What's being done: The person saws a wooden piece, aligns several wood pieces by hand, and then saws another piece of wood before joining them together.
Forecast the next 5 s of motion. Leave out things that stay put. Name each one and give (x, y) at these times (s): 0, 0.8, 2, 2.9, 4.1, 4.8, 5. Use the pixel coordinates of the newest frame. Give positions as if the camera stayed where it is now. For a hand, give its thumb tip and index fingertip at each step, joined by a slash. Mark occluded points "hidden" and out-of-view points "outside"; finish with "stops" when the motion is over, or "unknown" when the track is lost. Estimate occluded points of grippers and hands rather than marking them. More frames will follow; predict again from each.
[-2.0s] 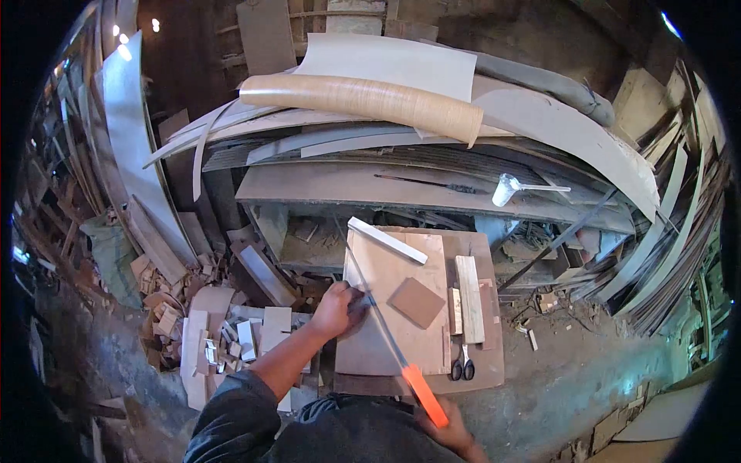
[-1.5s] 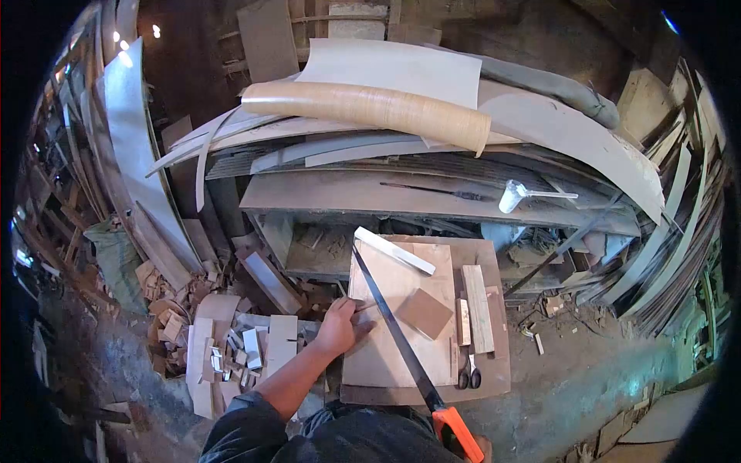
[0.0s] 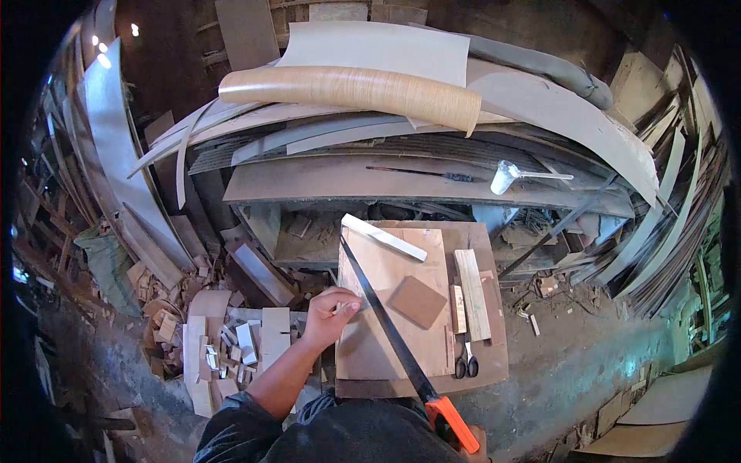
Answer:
hand saw with orange handle: (398, 345) (396, 344) (385, 319) (394, 355) (375, 333) (381, 341) (367, 326)
short notched plywood strip: (345, 307) (358, 303) (357, 296) (340, 300) stops
left hand: (360, 310)/(358, 301) (361, 311)/(356, 298) (362, 303)/(354, 292) (335, 312)/(325, 306) (343, 299)/(332, 318) stops
right hand: (450, 451)/(462, 423) (445, 447)/(458, 423) (414, 397)/(421, 394) (456, 439)/(462, 436) (419, 409)/(423, 402) (427, 416)/(431, 408) (409, 405)/(411, 393)

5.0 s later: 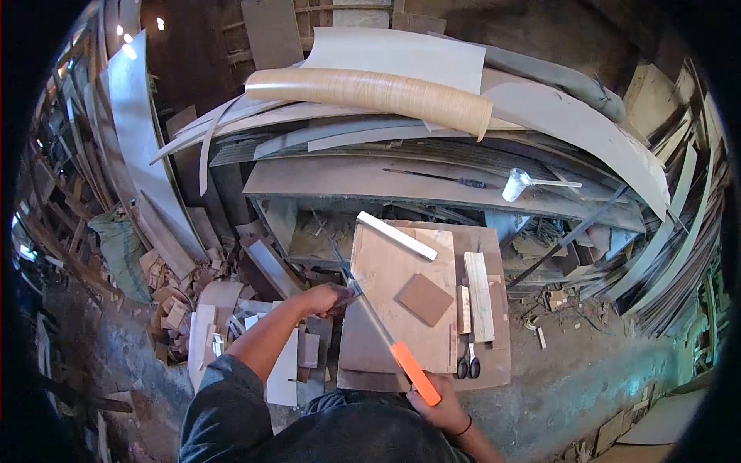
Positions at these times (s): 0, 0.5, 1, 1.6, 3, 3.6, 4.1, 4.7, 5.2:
hand saw with orange handle: (374, 316) (404, 353) (380, 323) (388, 333) (378, 329) (400, 357) (382, 330) (391, 338) (421, 329)
left hand: (354, 290)/(340, 309) (351, 293)/(346, 304) (355, 292)/(344, 309) (351, 295)/(340, 307) (354, 288)/(336, 305) (350, 292)/(345, 302) (352, 293)/(346, 292) (355, 304)/(342, 302) (360, 305)/(354, 292)
right hand: (409, 397)/(412, 385) (455, 452)/(462, 437) (416, 404)/(423, 399) (427, 409)/(431, 408) (409, 417)/(412, 407) (442, 459)/(453, 445) (409, 418)/(414, 411) (430, 439)/(437, 433) (437, 424)/(445, 422)

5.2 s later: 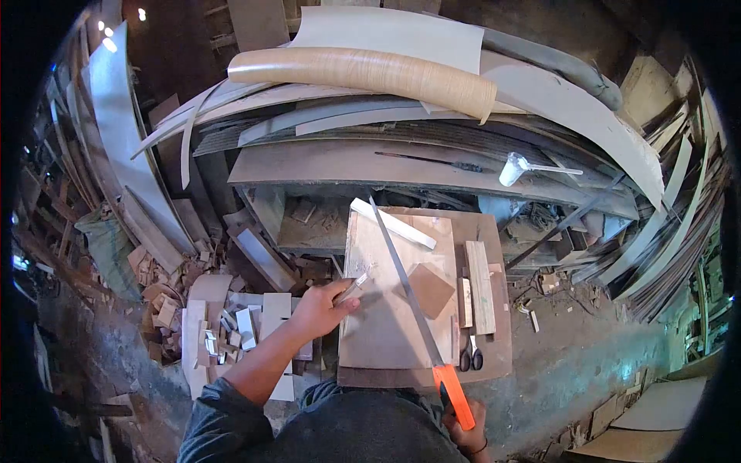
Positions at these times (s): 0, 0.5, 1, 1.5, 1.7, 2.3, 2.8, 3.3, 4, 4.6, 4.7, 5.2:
hand saw with orange handle: (421, 323) (397, 314) (395, 313) (393, 304) stops
short notched plywood strip: (350, 289) (353, 316) (369, 312) (374, 300) (372, 296) (374, 299) (377, 299) (363, 303) (369, 311) (407, 326) (412, 331) (416, 338)
short plywood block: (465, 302) (465, 302) (465, 302) (465, 302) (465, 302) (465, 302) (465, 302) (465, 302) (466, 301) (448, 330) (443, 336) (431, 348)
left hand: (358, 301)/(350, 286) (354, 313)/(361, 315) (371, 313)/(378, 306) (376, 307)/(382, 292) (373, 295)/(379, 287) (381, 308)/(384, 294) (380, 305)/(385, 295) (364, 306)/(369, 292) (371, 313)/(376, 300) (405, 332)/(408, 316) (412, 342)/(419, 320) (419, 365)/(419, 311)
right hand: (442, 421)/(450, 418) (435, 399)/(436, 391) (446, 395)/(442, 386) (459, 375)/(460, 358) (444, 331)/(449, 309) (430, 297)/(441, 275) (440, 287)/(440, 275) (472, 300)/(477, 292) (466, 297)/(472, 297) (454, 337)/(451, 320) (447, 349)/(446, 334) (432, 354)/(442, 338)

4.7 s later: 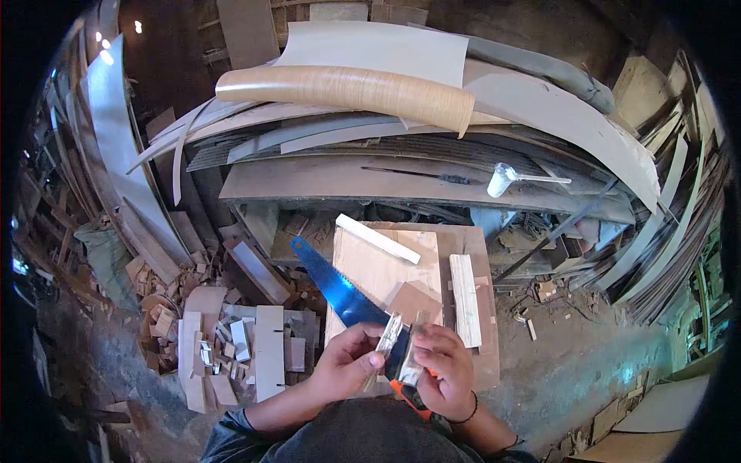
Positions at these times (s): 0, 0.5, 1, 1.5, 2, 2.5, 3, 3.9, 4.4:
short plywood block: (413, 353) (389, 380) (367, 385) (369, 384) (353, 380) (360, 370) (351, 368) (359, 364) (382, 360)
left hand: (381, 358)/(391, 337) (388, 380)/(390, 329) (398, 393)/(385, 325) (396, 389)/(390, 335) (400, 389)/(387, 338) (402, 382)/(389, 338) (393, 377)/(382, 337) (383, 382)/(379, 342) (364, 347)/(375, 324)
right hand: (418, 365)/(413, 352) (405, 370)/(411, 355) (392, 368)/(404, 352) (395, 369)/(402, 355) (388, 372)/(396, 358) (391, 368)/(398, 355) (386, 369)/(392, 354) (386, 383)/(400, 355) (412, 374)/(415, 343)

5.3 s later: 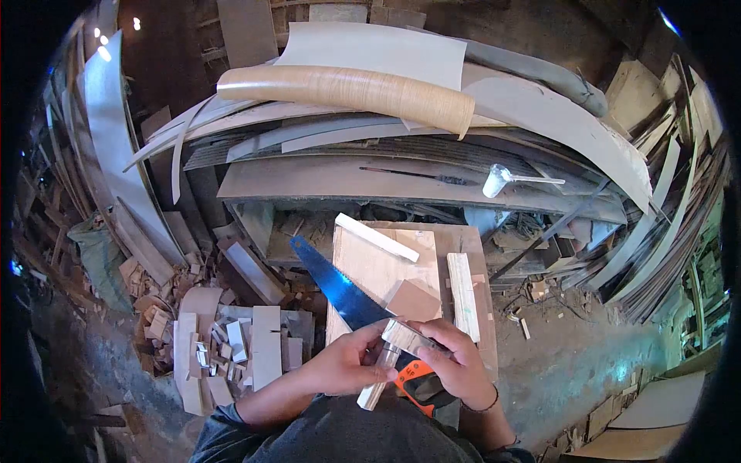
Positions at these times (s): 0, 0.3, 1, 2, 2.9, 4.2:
short notched plywood strip: (379, 377) (375, 381) (373, 385) (370, 384) (370, 382) (357, 347)
short plywood block: (412, 340) (410, 346) (403, 350) (400, 344) (401, 341) (389, 349)
left hand: (397, 374)/(403, 321) (397, 376)/(405, 325) (392, 380)/(401, 339) (385, 374)/(400, 339) (372, 360)/(401, 346) (373, 364)/(379, 338)
right hand: (420, 352)/(414, 328) (421, 353)/(412, 332) (417, 353)/(406, 336) (411, 350)/(401, 327) (409, 350)/(403, 322) (397, 367)/(398, 344)

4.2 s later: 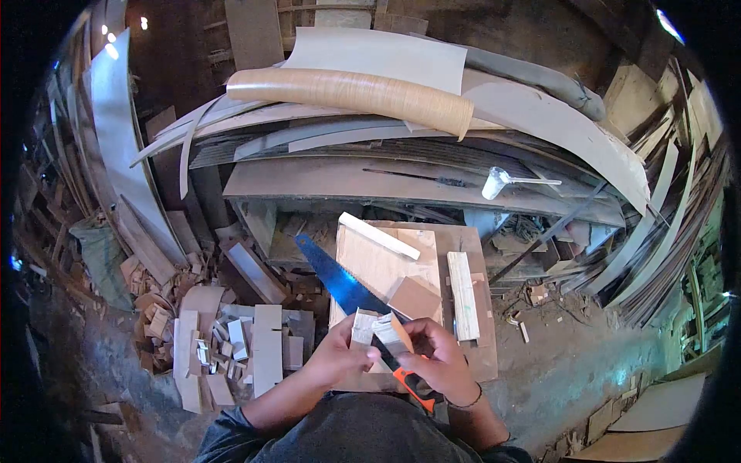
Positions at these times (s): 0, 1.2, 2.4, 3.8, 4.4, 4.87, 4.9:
short notched plywood strip: (361, 335) (381, 357) (409, 374) (409, 383) (400, 366) stops
short plywood block: (393, 337) (416, 353) (441, 354) (437, 360) (422, 339) (416, 330) (414, 327)
left hand: (377, 350)/(383, 326) (387, 352)/(398, 346) (421, 383)/(431, 346) (422, 395)/(434, 336) (406, 366)/(413, 325) (396, 333)/(397, 332) (393, 330)/(395, 330)
right hand: (399, 355)/(401, 332) (425, 357)/(417, 341) (451, 358)/(438, 337) (438, 358)/(425, 340) (439, 351)/(426, 328) (428, 332)/(422, 307) (426, 327)/(423, 298)

